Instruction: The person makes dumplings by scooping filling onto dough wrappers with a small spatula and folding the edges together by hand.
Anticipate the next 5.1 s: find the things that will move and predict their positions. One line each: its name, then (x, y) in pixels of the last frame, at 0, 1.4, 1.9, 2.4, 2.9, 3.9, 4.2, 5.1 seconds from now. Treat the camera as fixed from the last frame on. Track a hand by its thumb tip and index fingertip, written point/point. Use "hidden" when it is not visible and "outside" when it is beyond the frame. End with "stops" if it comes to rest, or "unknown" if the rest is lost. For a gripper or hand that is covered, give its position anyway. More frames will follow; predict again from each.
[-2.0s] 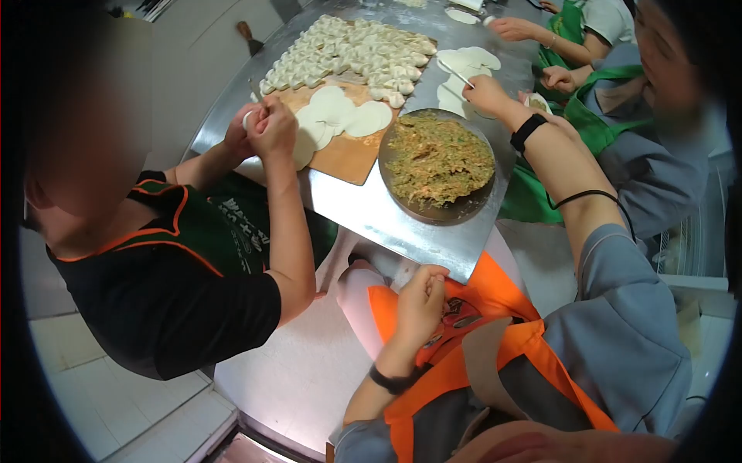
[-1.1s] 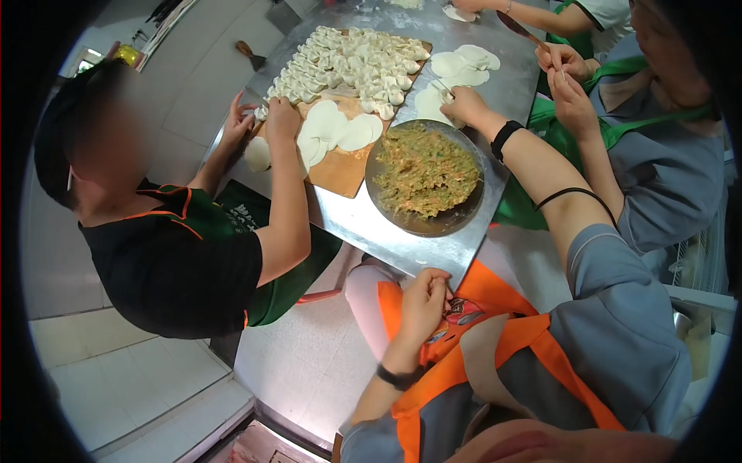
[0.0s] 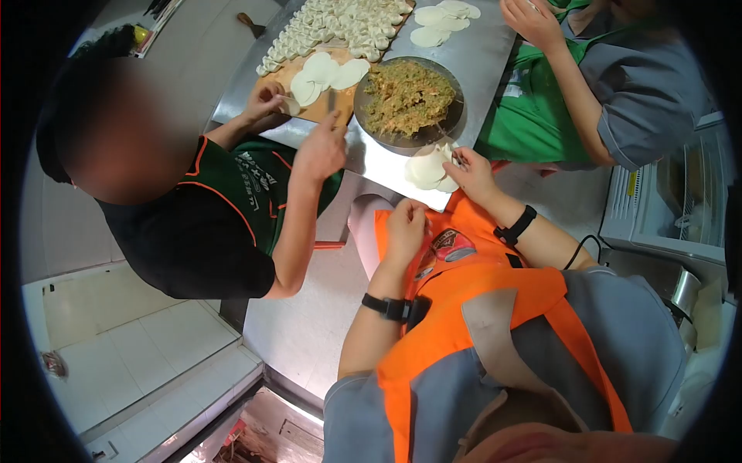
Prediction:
small metal spatula: (450, 150) (448, 119) (432, 135) (440, 123) (430, 160) (422, 139) (421, 149) (417, 180)
dumpling dough wrapper: hidden (440, 187) (418, 179) (422, 165) (421, 163) (402, 150) (402, 152) (404, 162)
left hand: (421, 208)/(426, 208) (436, 179)/(443, 175) (409, 170)/(420, 163) (404, 156)/(419, 150) (395, 151)/(417, 145) (377, 144)/(399, 131) (374, 145)/(399, 131) (384, 158)/(405, 148)
right hand: (445, 165)/(451, 157) (458, 134)/(453, 127) (451, 145)/(442, 137) (455, 125)/(455, 125) (454, 171)/(445, 162) (455, 156)/(443, 143) (454, 158)/(446, 150) (437, 166)/(434, 161)

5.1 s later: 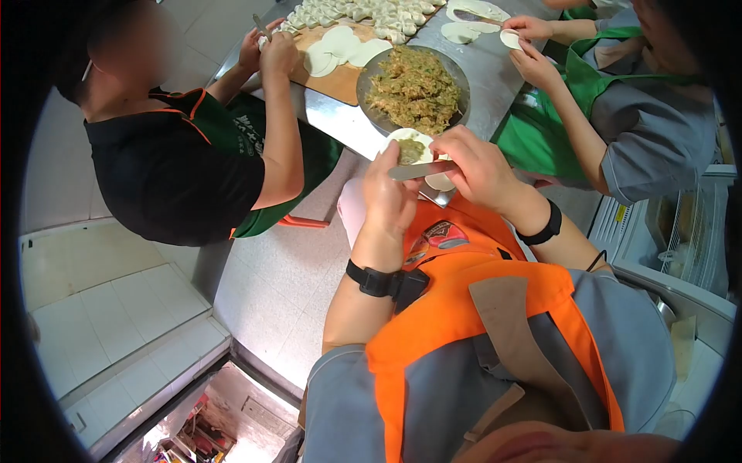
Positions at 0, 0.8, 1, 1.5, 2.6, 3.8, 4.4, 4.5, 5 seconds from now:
small metal spatula: (421, 170) (459, 120) (462, 128) hidden (458, 98) hidden (490, 104) (490, 135) (435, 124)
dumpling dough wrapper: (409, 150) (421, 177) (426, 181) (443, 219) (435, 152) (371, 3) hidden hidden hidden
left hand: (389, 143)/(410, 137) (446, 179)/(434, 151) (436, 175)/(434, 146) (425, 190)/(469, 203) (422, 158)/(418, 154) (389, 161)/(393, 162) (427, 154)/(416, 148) (428, 153)/(420, 148) (410, 152)/(421, 146)
right hand: (443, 159)/(441, 154) (446, 161)/(440, 150) (443, 167)/(441, 157) (436, 202)/(430, 182) (447, 140)/(444, 142) (362, 4)/(370, 1) (501, 125)/(501, 131) (497, 137)/(495, 140) (459, 135)/(450, 125)

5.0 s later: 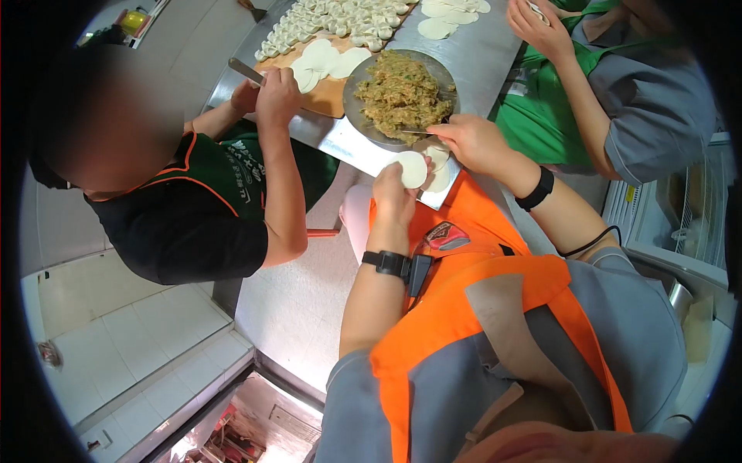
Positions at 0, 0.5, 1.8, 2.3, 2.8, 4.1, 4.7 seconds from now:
small metal spatula: (419, 132) (428, 139) (431, 125) (406, 177) (433, 109) (388, 118) (376, 83)
dumpling dough wrapper: (410, 169) (412, 158) (388, 157) (402, 153) (408, 169) (393, 200) (384, 143)
left hand: (397, 162)/(409, 154) (385, 140)/(406, 139) (364, 148)/(387, 140) (375, 150)/(400, 137) (420, 169)/(414, 151) (364, 172)/(408, 148) (376, 147)/(373, 150)
right hand: (445, 140)/(434, 131) (453, 151)/(439, 142) (455, 139)/(443, 128) (430, 163)/(428, 155) (424, 149)/(422, 146) (402, 166)/(409, 173) (383, 126)/(384, 131)

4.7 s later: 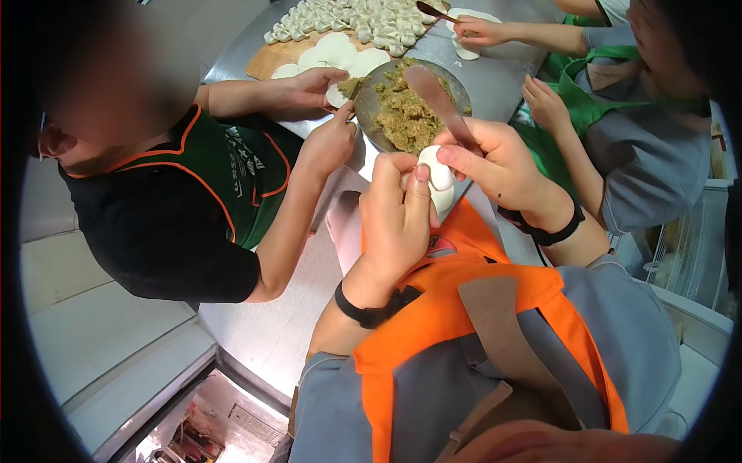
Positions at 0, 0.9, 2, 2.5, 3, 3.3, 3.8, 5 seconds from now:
small metal spatula: (442, 105) hidden (479, 163) (463, 153) (441, 165) (433, 167) (427, 190) (509, 179)
dumpling dough wrapper: (436, 168) (353, 17) hidden hidden hidden hidden hidden hidden
dumpling dough wrapper: hidden hidden (459, 203) (425, 179) (424, 173) (422, 176) (412, 174) (462, 224)
left hand: (427, 170)/(420, 171) (427, 188)/(422, 177) (443, 192)/(438, 181) (417, 166)/(430, 165) (401, 155)/(421, 155) (398, 157)/(417, 157) (385, 164)/(414, 156) (467, 219)/(471, 197)
right hand: (443, 152)/(436, 156) (347, 26)/(354, 21) (471, 193)/(469, 193) (485, 171)/(478, 160) (463, 182)/(455, 171) (454, 182)/(443, 171) (456, 201)/(453, 208) (479, 213)/(476, 206)

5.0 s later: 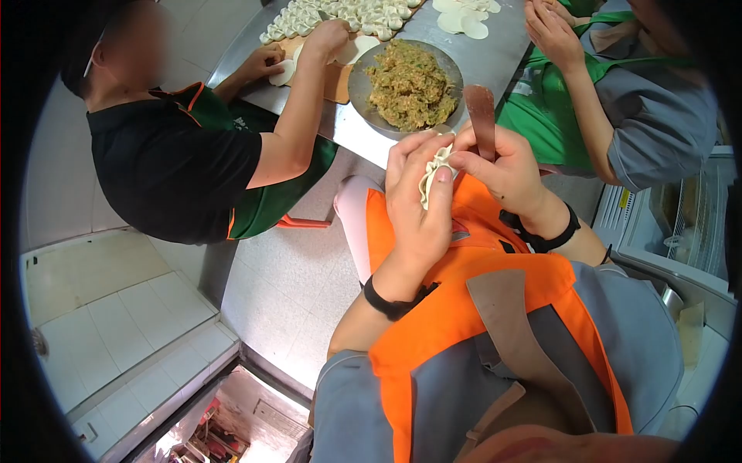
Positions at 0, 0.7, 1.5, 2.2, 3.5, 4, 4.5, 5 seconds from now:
small metal spatula: (482, 122) (449, 172) (460, 105) (445, 121) (343, 22) (413, 16) (449, 133) (442, 112)
dumpling dough wrapper: (437, 171) (464, 228) (429, 149) (434, 159) (360, 21) hidden hidden hidden
left hand: (439, 164)/(441, 142) (447, 187)/(478, 199) (416, 155)/(411, 155) (413, 149)/(413, 148) (401, 165)/(403, 165) (436, 149)/(426, 148) (433, 160)/(428, 158) (435, 140)/(443, 135)
right hand: (455, 159)/(452, 154) (461, 198)/(456, 187) (443, 138)/(439, 137) (441, 150)/(440, 147) (357, 18)/(361, 15) (420, 33)/(423, 35) (449, 151)/(451, 147) (452, 139)/(446, 144)

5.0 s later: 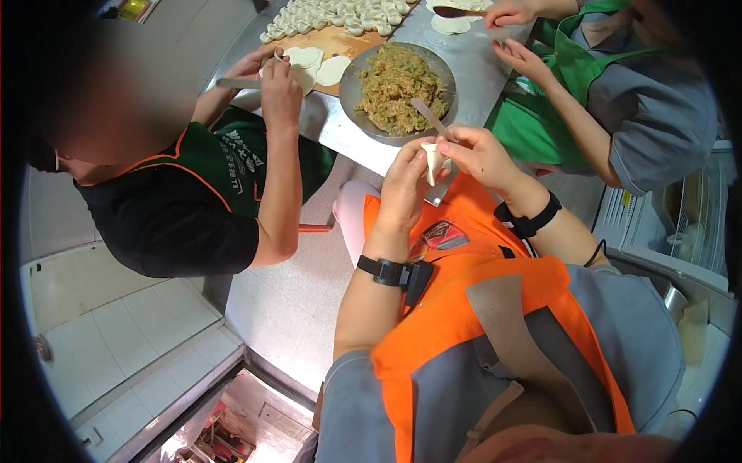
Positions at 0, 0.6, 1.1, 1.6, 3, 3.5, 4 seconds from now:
small metal spatula: (431, 118) (448, 121) (433, 129) (421, 137) (404, 157) (409, 164) (447, 119)
dumpling dough wrapper: (432, 161) (439, 172) (446, 193) (414, 151) (388, 157) (401, 155) (423, 173)
left hand: (424, 147)/(433, 141) (433, 161)/(437, 160) (447, 184)/(454, 184) (386, 132)/(410, 132) (360, 150)/(387, 140) (370, 146)/(399, 137) (449, 182)/(428, 156)
right hand: (441, 145)/(436, 151) (446, 155)/(441, 157) (441, 155)/(449, 155) (443, 142)/(433, 135) (434, 165)/(421, 157) (433, 161)/(429, 153) (442, 158)/(441, 153)

